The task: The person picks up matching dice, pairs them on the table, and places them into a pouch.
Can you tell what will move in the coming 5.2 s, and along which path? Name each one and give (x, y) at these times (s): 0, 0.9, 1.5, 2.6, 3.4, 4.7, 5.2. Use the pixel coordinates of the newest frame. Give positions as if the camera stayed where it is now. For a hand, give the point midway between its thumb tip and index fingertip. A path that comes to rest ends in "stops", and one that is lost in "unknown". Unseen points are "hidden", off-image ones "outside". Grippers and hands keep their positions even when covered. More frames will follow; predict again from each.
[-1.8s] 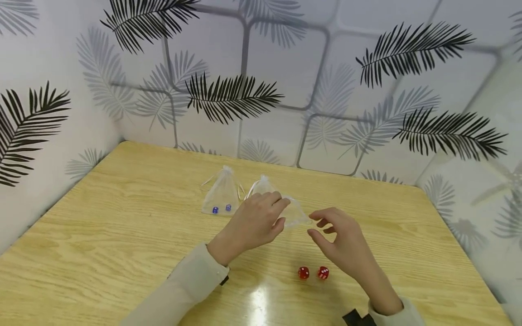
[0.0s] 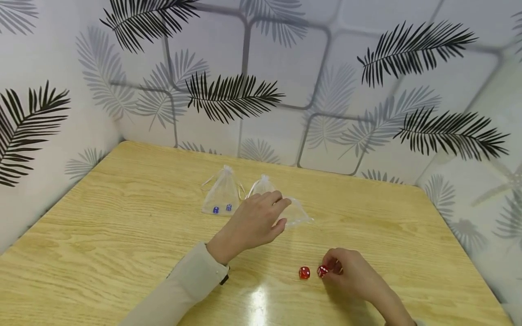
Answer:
red die: (322, 271) (316, 236) (299, 214) hidden (283, 220) (283, 222) hidden
right hand: (319, 264) (314, 235) (300, 214) (298, 214) (302, 212) (299, 253) (300, 264)

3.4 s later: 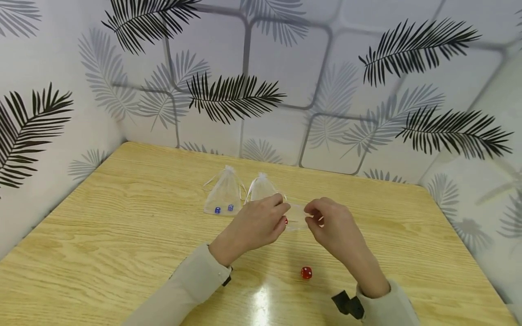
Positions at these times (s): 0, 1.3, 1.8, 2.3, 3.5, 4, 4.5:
red die: (306, 273) (306, 273) (305, 273) (305, 271) (296, 218) (292, 218) (285, 228)
right hand: (304, 213) (301, 254) (302, 264) (303, 266) (295, 215) stops

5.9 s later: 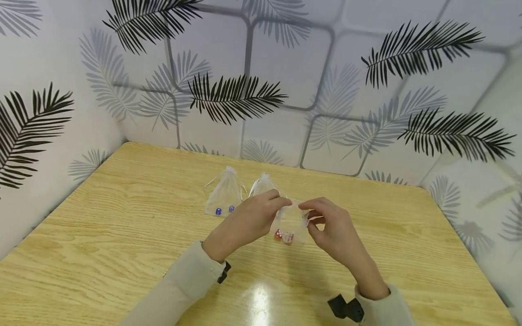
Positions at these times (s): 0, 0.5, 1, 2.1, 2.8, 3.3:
red die: (279, 235) (279, 234) (279, 234) (280, 235) (306, 226) (305, 221)
red die: (288, 238) (288, 237) (288, 237) (290, 238) (314, 229) (314, 222)
sheer white drawstring pouch: (289, 225) (289, 224) (290, 225) (290, 227) (315, 217) (314, 206)
left hand: (283, 204) (283, 204) (282, 204) (255, 200) (270, 192) (274, 183)
right hand: (301, 212) (300, 215) (305, 209) (341, 209) (363, 191) (354, 182)

